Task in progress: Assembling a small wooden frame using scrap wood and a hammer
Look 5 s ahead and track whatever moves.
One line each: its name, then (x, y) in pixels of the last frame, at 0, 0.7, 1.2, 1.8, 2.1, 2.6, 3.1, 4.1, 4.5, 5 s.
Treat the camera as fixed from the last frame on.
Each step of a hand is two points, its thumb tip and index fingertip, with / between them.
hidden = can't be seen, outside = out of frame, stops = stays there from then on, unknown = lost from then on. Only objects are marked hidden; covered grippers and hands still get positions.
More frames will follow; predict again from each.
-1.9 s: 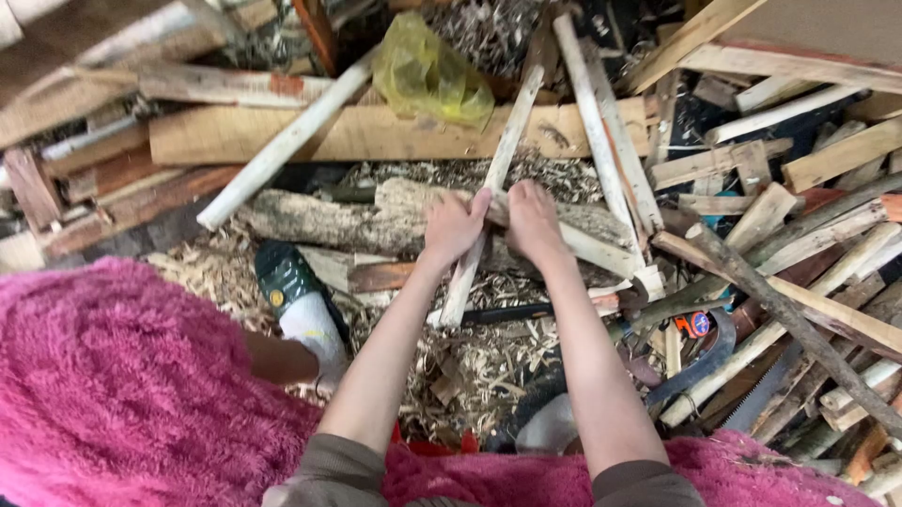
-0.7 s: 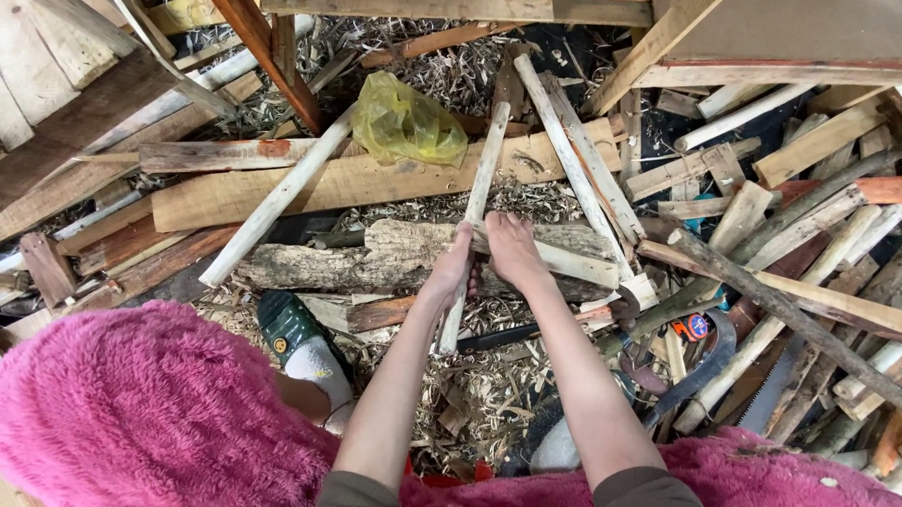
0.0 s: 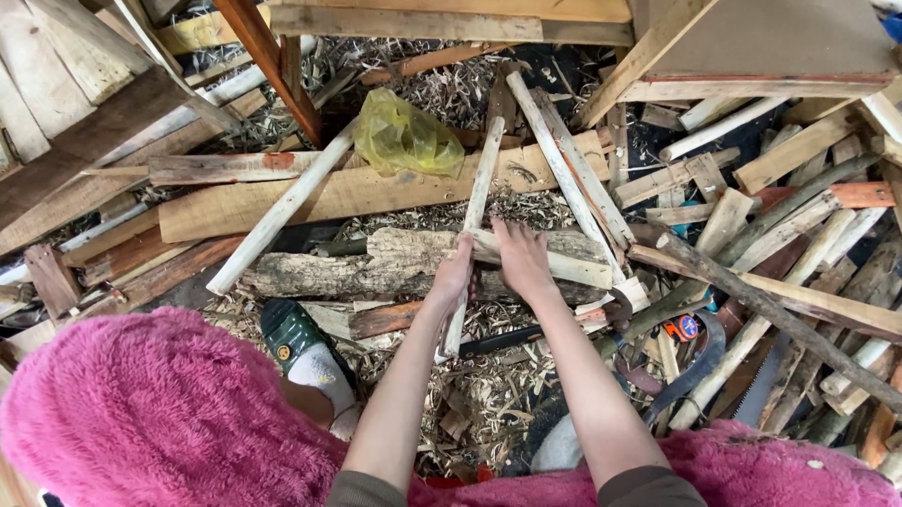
claw hammer with black grip: (550, 330) (550, 330) (550, 330) (590, 338) (544, 382) (491, 414) (484, 406) (406, 289) (423, 259) (420, 250)
left hand: (476, 236)/(481, 270) (476, 233)/(480, 271) (500, 360)/(491, 341) (573, 387)/(562, 368) (550, 409)/(537, 396) (526, 404)/(519, 410) (504, 406)/(488, 418) (443, 274)/(428, 287) (466, 245)/(449, 239) (474, 234)/(453, 236)
right hand: (514, 262)/(495, 221) (509, 261)/(497, 230) (513, 259)/(505, 225) (519, 247)/(512, 230) (521, 239)/(512, 229) (527, 251)/(514, 236) (529, 254)/(513, 236) (522, 251)/(508, 233) (517, 251)/(510, 235) (515, 251)/(507, 244)

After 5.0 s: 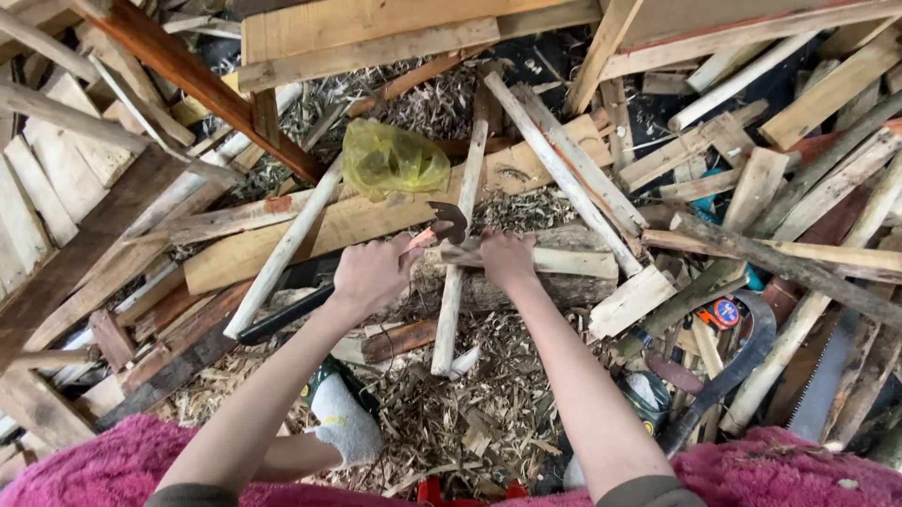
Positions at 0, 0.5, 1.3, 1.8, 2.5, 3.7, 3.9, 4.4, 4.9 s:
claw hammer with black grip: (364, 276) (371, 277) (373, 288) (366, 279) (370, 287) (370, 311) (367, 298) (366, 308) (388, 299)
left hand: (415, 251)/(403, 253) (414, 255)/(401, 251) (415, 271)/(404, 266) (412, 257)/(396, 259) (416, 264)/(397, 266) (399, 287)/(391, 285) (397, 271)/(389, 261) (401, 276)/(394, 283) (425, 265)/(415, 264)

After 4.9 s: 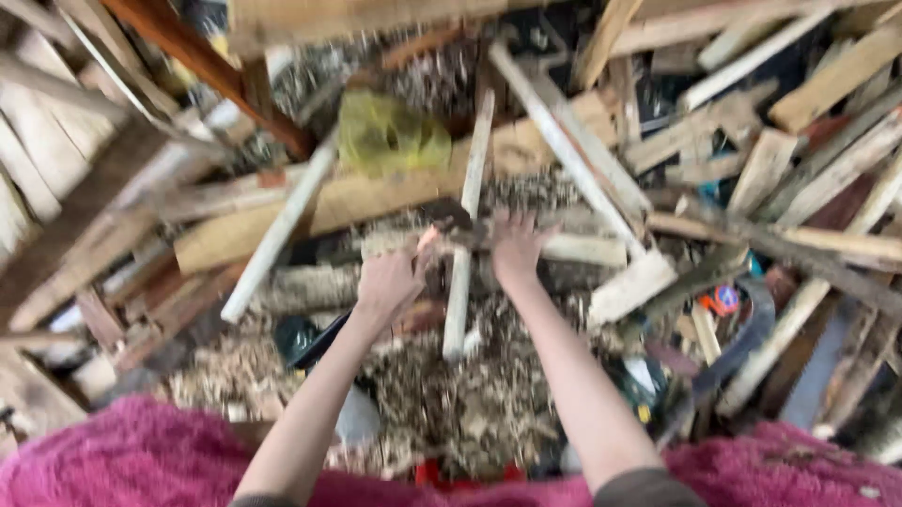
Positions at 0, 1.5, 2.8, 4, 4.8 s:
long peeled round stick: (468, 223) (468, 223) (468, 223) (501, 169) (685, 268)
short split wood crosspiece: (537, 245) (530, 243) (541, 251) (548, 261) (581, 358)
claw hammer with black grip: (388, 284) (386, 268) (393, 301) (609, 377) (555, 338)
left hand: (426, 250)/(414, 248) (431, 240)/(417, 259) (378, 238)/(415, 264) (491, 316)/(480, 316) (514, 465)/(504, 433)
right hand: (506, 228)/(503, 226) (498, 228)/(508, 202) (494, 255)/(522, 196) (602, 351)/(639, 345) (579, 364)/(569, 326)

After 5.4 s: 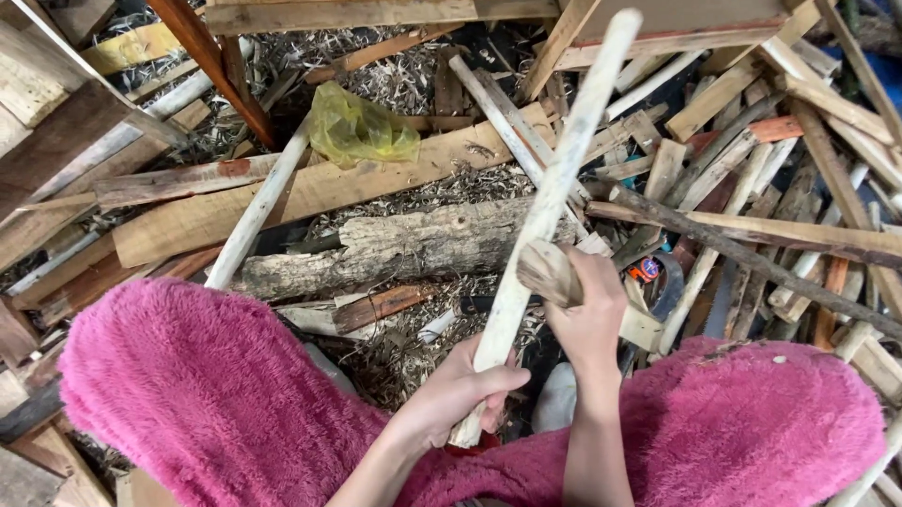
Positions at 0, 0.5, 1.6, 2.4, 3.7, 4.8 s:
long peeled round stick: (543, 225) (538, 207) (444, 221) (441, 213) (404, 214) (412, 215)
short split wood crosspiece: (589, 296) (591, 303) (509, 244) (494, 256) (469, 235) (458, 236)
claw hammer with black grip: (533, 303) (533, 303) (533, 303) (533, 303) (535, 300) (513, 292)
left hand: (522, 378)/(512, 369) (516, 370)/(503, 366) (467, 297)/(450, 298) (454, 304)/(446, 310) (437, 300)/(433, 302) (440, 303)/(440, 309)
right hand: (559, 280)/(566, 247) (549, 285)/(558, 244) (503, 266)/(508, 233) (532, 259)/(526, 262) (533, 288)/(560, 308) (489, 277)/(492, 289)

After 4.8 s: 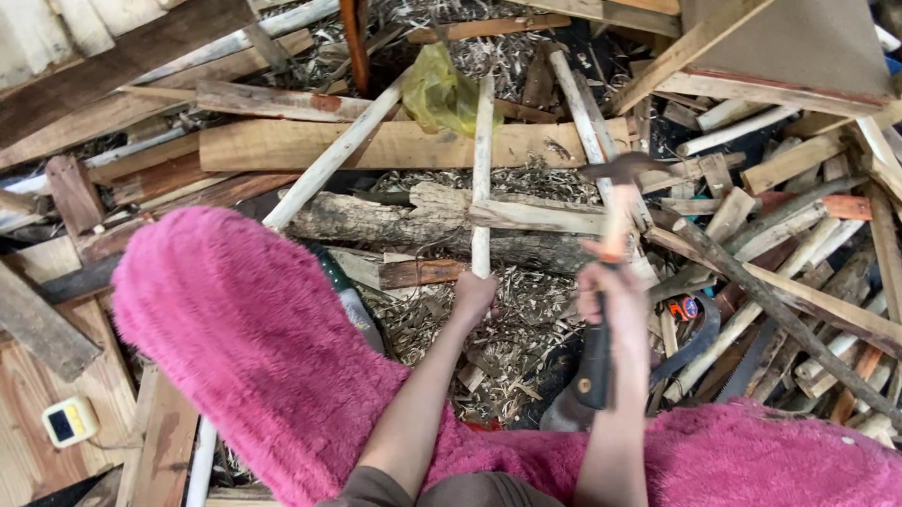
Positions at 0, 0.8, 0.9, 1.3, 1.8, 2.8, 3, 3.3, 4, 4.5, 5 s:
long peeled round stick: (482, 193) (485, 198) (486, 195) (486, 192) (483, 192) (498, 199) (498, 199) (498, 199) (472, 184) (460, 191) (458, 203)
short split wood crosspiece: (543, 218) (545, 221) (545, 221) (545, 221) (551, 221) (561, 216) (561, 216) (561, 216) (525, 188) (507, 213) (526, 221)
claw hammer with black grip: (607, 275) (524, 284) (531, 276) (536, 278) (627, 304) (604, 289) stops
long peeled round stick: (331, 158) (331, 158) (331, 158) (331, 158) (331, 158) (369, 149) (390, 144) (413, 158) (401, 166) stops
left hand: (494, 281)/(490, 287) (492, 284)/(487, 286) (492, 282)/(485, 284) (493, 282)/(493, 284) (503, 276)/(492, 281) (337, 208)/(313, 199) (367, 205)/(342, 198) (403, 219)/(378, 201) (498, 229)/(489, 238) (473, 263)/(456, 276) (503, 228)/(460, 260)
right hand: (586, 256)/(586, 268) (511, 278)/(514, 237) (519, 274)/(524, 234) (519, 268)/(517, 260) (617, 285)/(644, 285) (580, 271)/(590, 271) (575, 270)/(583, 269) (577, 273)/(586, 271) (586, 280)/(586, 275) (594, 279)/(602, 272) (539, 241)/(557, 217)

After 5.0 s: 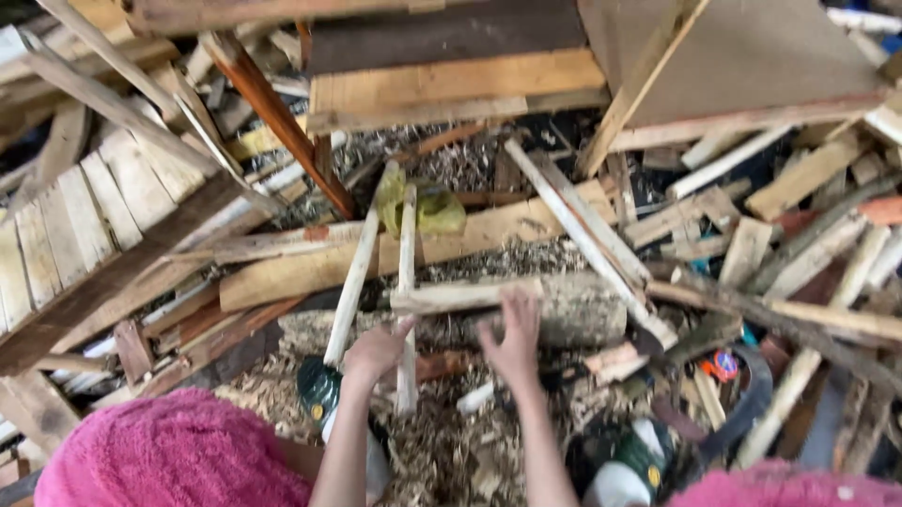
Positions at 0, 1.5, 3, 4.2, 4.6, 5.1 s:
yellow plastic bag: (419, 206) (443, 218) (431, 214) (456, 204) (441, 207) (432, 209)
left hand: (421, 318)/(399, 353) (449, 223)/(451, 214) (427, 209)/(428, 211) (519, 263)/(522, 270) (432, 210)/(430, 211) (437, 196)/(435, 199)
right hand: (475, 320)/(496, 290) (505, 330)/(503, 296) (510, 329)/(502, 295) (548, 308)/(548, 290) (556, 319)/(556, 301) (558, 325)/(554, 311)

